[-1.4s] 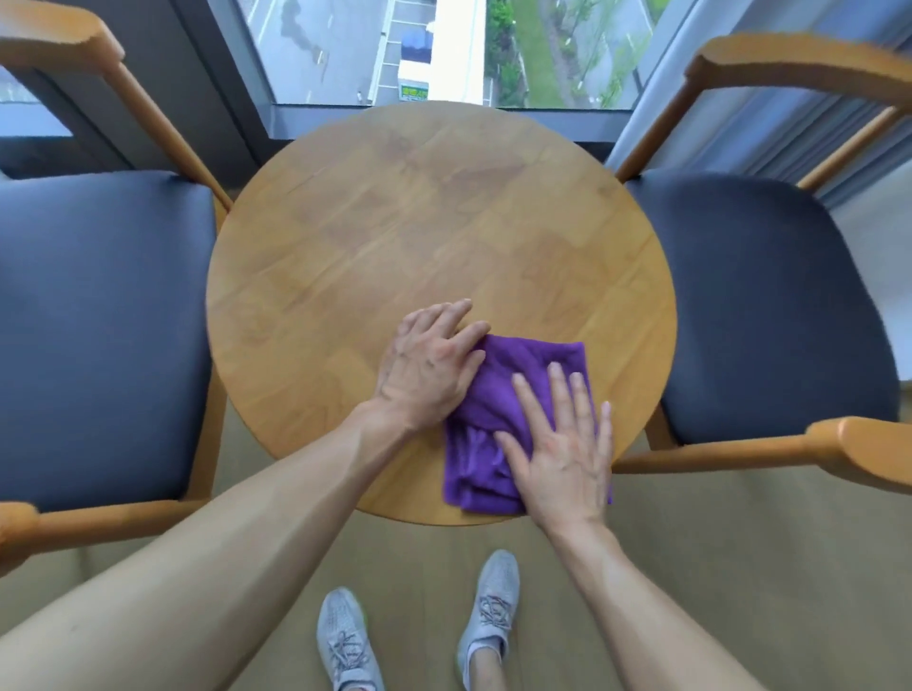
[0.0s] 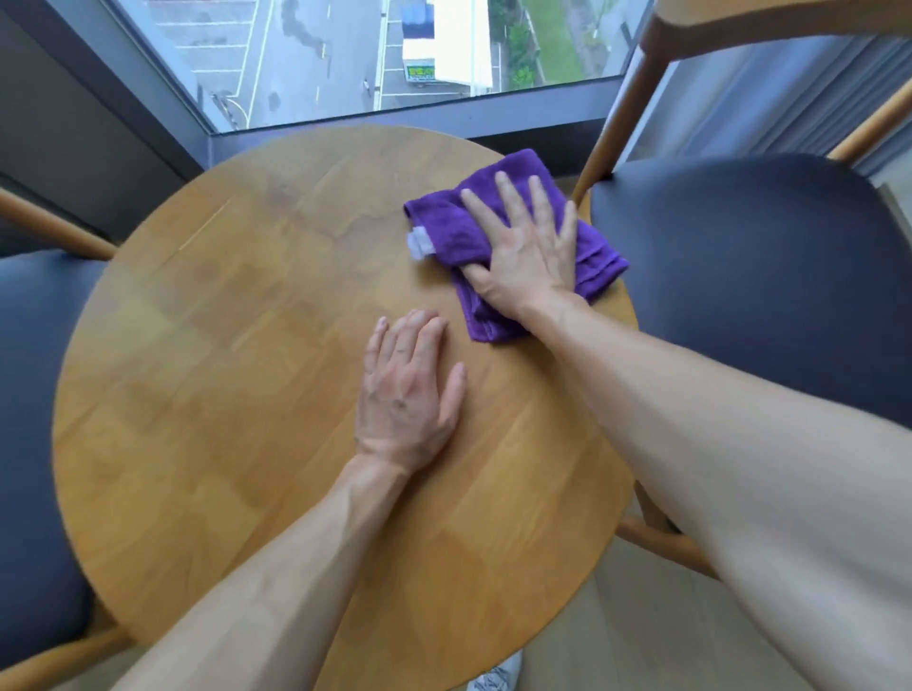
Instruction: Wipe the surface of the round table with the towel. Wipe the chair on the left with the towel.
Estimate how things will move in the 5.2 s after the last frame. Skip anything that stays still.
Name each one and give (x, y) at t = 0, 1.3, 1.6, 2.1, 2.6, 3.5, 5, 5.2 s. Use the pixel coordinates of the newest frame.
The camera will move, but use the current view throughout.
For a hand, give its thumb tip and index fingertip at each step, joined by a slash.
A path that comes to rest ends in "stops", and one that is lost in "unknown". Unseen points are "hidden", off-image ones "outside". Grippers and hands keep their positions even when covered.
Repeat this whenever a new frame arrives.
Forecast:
purple towel: (510, 245) (352, 482) (390, 467) (300, 407) (21, 355) outside outside outside
left hand: (458, 365)/(440, 327) (143, 459)/(162, 425) (184, 453)/(201, 428) (232, 363)/(236, 353) outside outside outside outside
right hand: (464, 262)/(469, 191) (299, 490)/(338, 401) (385, 426)/(446, 395) (301, 346)/(316, 329) outside/(23, 285) outside (3, 372)/outside outside

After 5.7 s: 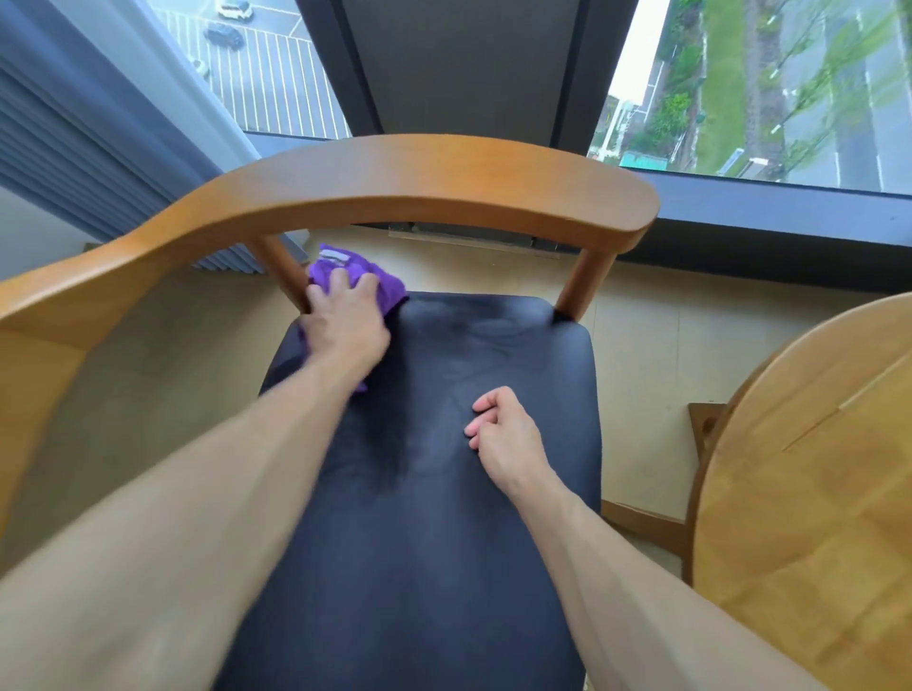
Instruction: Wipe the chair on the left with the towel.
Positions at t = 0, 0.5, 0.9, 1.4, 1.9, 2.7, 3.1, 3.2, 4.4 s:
purple towel: (351, 302) (418, 318) (510, 393) (257, 416) (511, 541) (536, 440) (433, 394) (434, 394) (480, 411)
left hand: (362, 326)/(367, 290) (384, 353)/(428, 321) (521, 466)/(549, 415) (256, 433)/(235, 377) (516, 596)/(547, 543) (530, 441)/(507, 401) (300, 389)/(278, 354) (306, 399)/(292, 360) (350, 383)/(337, 343)
right hand: (494, 437)/(474, 413) (509, 431)/(487, 429) (582, 388)/(580, 394) (515, 433)/(517, 405) (515, 393)/(520, 401) (586, 375)/(557, 388) (415, 407)/(460, 340) (386, 406)/(431, 334) (459, 406)/(464, 378)

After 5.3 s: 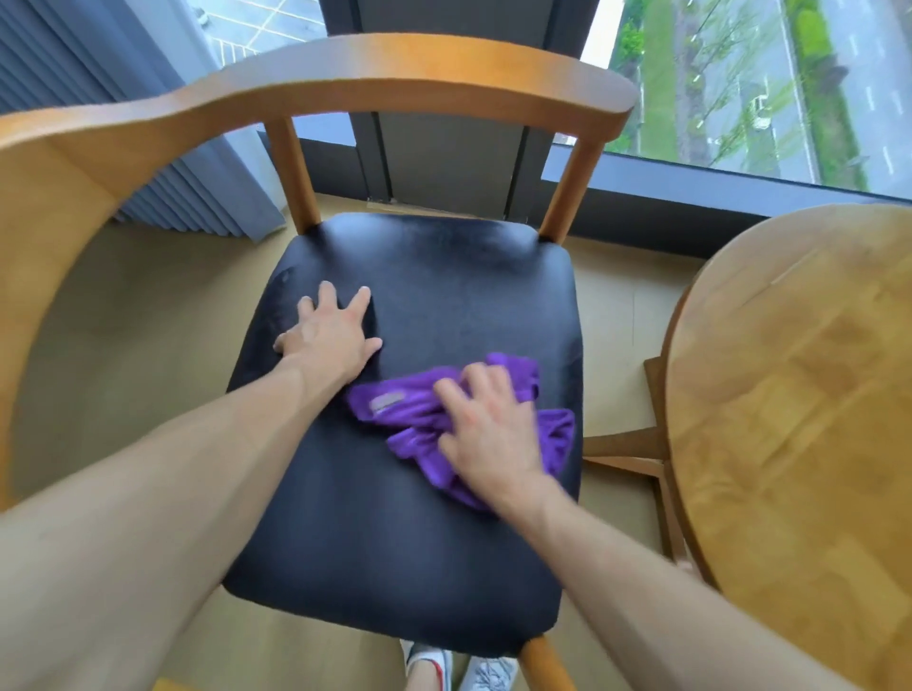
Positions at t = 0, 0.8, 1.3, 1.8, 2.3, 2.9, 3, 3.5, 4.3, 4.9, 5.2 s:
purple towel: (467, 425) (478, 577) (493, 531) (515, 428) (317, 562) (298, 460) (253, 525) (284, 427) (293, 507) (448, 371) (307, 467)
left hand: (380, 339)/(363, 289) (430, 403)/(391, 325) (430, 402)/(392, 326) (424, 402)/(393, 326) (349, 362)/(388, 321) (319, 326)/(364, 325) (322, 330)/(367, 326) (344, 327)/(370, 329) (379, 345)/(367, 326) (368, 364)/(372, 322) (336, 311)/(368, 323)
right hand: (452, 433)/(446, 396) (498, 629)/(459, 586) (485, 577)/(476, 531) (507, 438)/(505, 404) (303, 637)/(278, 600) (258, 493)/(265, 462) (197, 569)/(198, 548) (211, 439)/(210, 430) (275, 533)/(258, 512) (434, 362)/(455, 339) (271, 523)/(268, 470)

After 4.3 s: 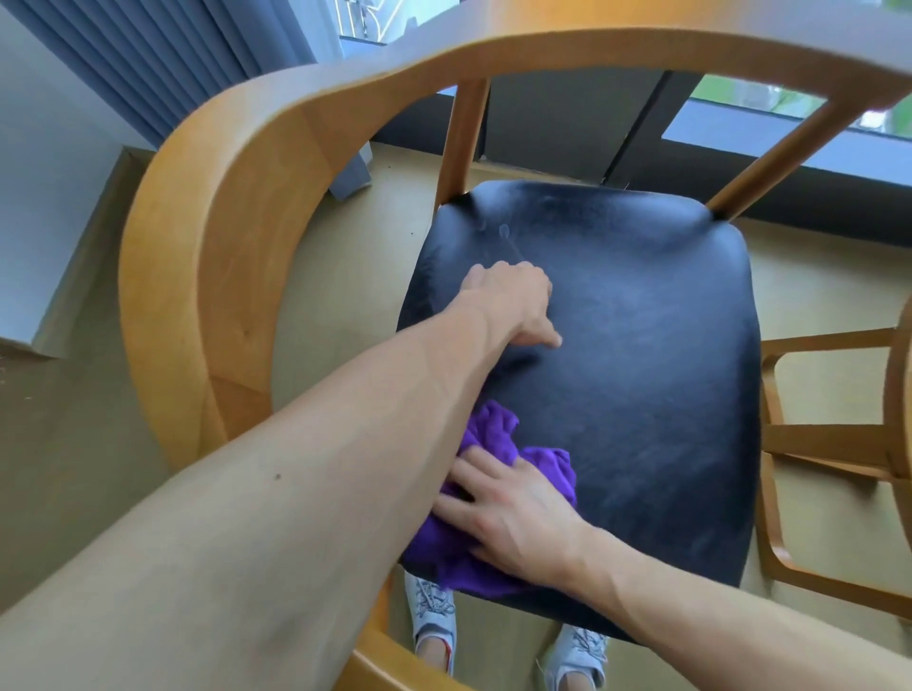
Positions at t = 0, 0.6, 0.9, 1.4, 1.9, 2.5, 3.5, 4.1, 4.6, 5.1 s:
purple towel: (484, 499) (634, 366) (497, 460) (614, 347) (626, 344) (683, 316) (788, 167) (510, 174) (460, 148) (465, 165)
left hand: (557, 334)/(535, 311) (533, 351)/(536, 306) (504, 294)/(535, 307) (506, 281)/(529, 303) (506, 283)/(528, 304) (653, 278)/(658, 274) (745, 136)/(771, 135) (458, 181)/(450, 168) (427, 144)/(439, 132) (441, 170)/(440, 149)
right hand: (474, 525)/(447, 501) (618, 355)/(641, 331) (469, 514)/(462, 461) (584, 335)/(619, 311) (634, 339)/(649, 306) (730, 307)/(756, 237) (830, 158)/(825, 135) (552, 157)/(556, 134) (490, 164)/(471, 117) (485, 231)/(473, 166)

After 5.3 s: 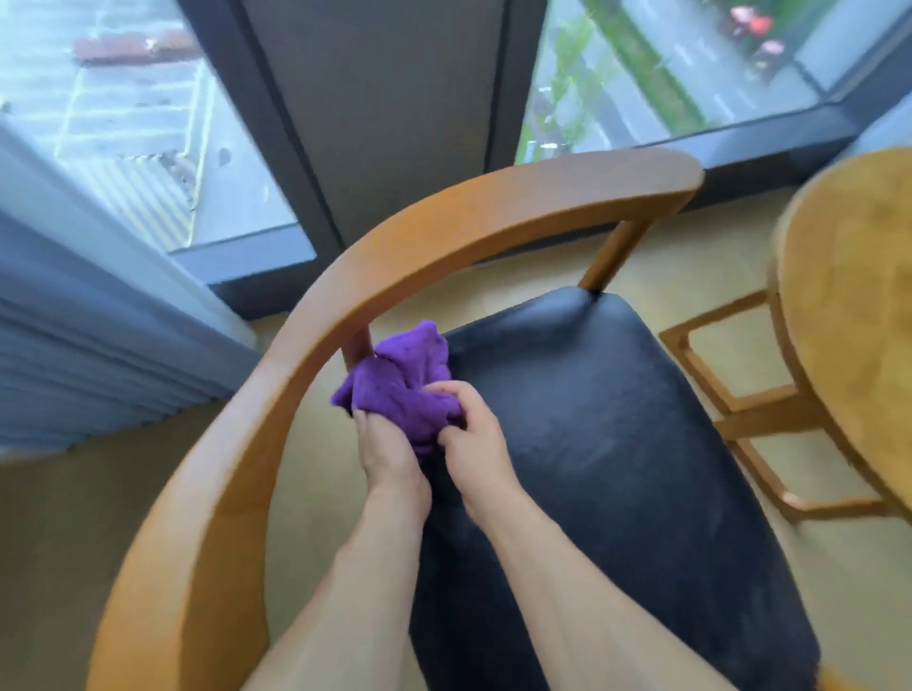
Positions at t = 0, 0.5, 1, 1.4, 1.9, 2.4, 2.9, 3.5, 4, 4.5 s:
purple towel: (400, 386) (685, 483) (857, 666) outside outside outside outside outside outside outside
left hand: (377, 387)/(390, 380) (728, 495)/(711, 490) (885, 590)/(876, 596) outside outside (778, 680)/outside outside outside outside outside
right hand: (448, 450)/(420, 397) (628, 541)/(691, 474) (806, 676)/outside outside outside (717, 648)/outside outside outside outside outside

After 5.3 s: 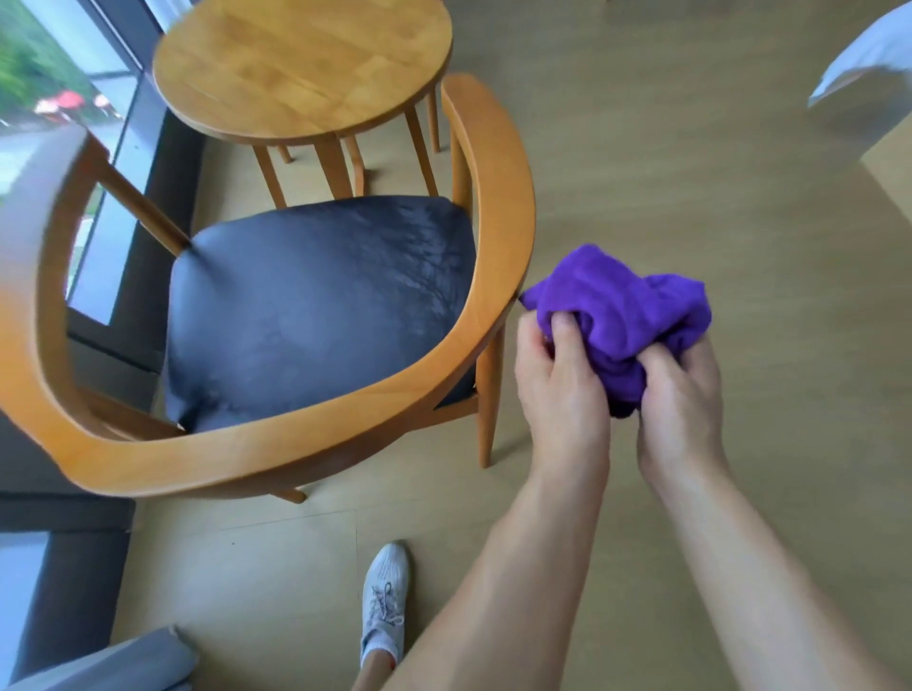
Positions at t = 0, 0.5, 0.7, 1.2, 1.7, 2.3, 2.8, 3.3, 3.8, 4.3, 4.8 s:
purple towel: (617, 321) (396, 153) (386, 236) (396, 256) (385, 229) (369, 220) (354, 176) (431, 62) (494, 158) (469, 130) (479, 134)
left hand: (559, 311)/(585, 318) (350, 81)/(364, 101) (350, 177)/(356, 198) (439, 279)/(421, 241) (402, 226)/(401, 200) (358, 185)/(350, 178) (308, 175)/(285, 167) outside (472, 95)/(448, 107) (433, 60)/(421, 99) (454, 65)/(446, 89)
right hand: (622, 339)/(630, 300) (401, 173)/(403, 154) (384, 238)/(404, 223) (406, 209)/(406, 200) (445, 237)/(474, 255) (336, 201)/(360, 213) (375, 153)/(404, 144) outside (495, 112)/(514, 134) (457, 65)/(469, 89) (462, 70)/(475, 97)

